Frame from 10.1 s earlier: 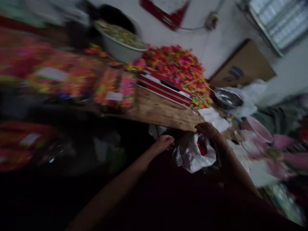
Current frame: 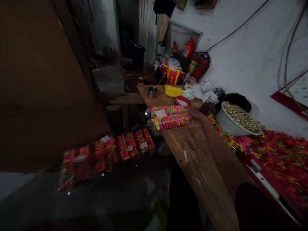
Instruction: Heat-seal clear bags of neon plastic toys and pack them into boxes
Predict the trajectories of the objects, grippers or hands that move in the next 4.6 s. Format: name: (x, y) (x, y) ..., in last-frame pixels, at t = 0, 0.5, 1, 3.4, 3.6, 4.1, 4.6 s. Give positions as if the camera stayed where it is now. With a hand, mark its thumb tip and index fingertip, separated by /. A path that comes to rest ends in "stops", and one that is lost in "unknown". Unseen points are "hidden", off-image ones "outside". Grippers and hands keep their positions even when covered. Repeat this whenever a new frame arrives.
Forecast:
clear bag of neon toys with white label: hidden hidden (139, 107) outside stops

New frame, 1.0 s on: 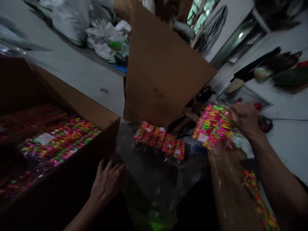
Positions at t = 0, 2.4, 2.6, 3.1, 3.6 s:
clear bag of neon toys with white label: (213, 126) (57, 138) stops
left hand: (122, 171)/(125, 170) (141, 147)/(139, 150) (138, 138)/(138, 139) (127, 129)/(124, 129) (132, 128)/(130, 129)
right hand: (229, 107)/(225, 112) (111, 94)/(103, 96) (169, 114)/(163, 112) (144, 148)/(142, 154) unknown

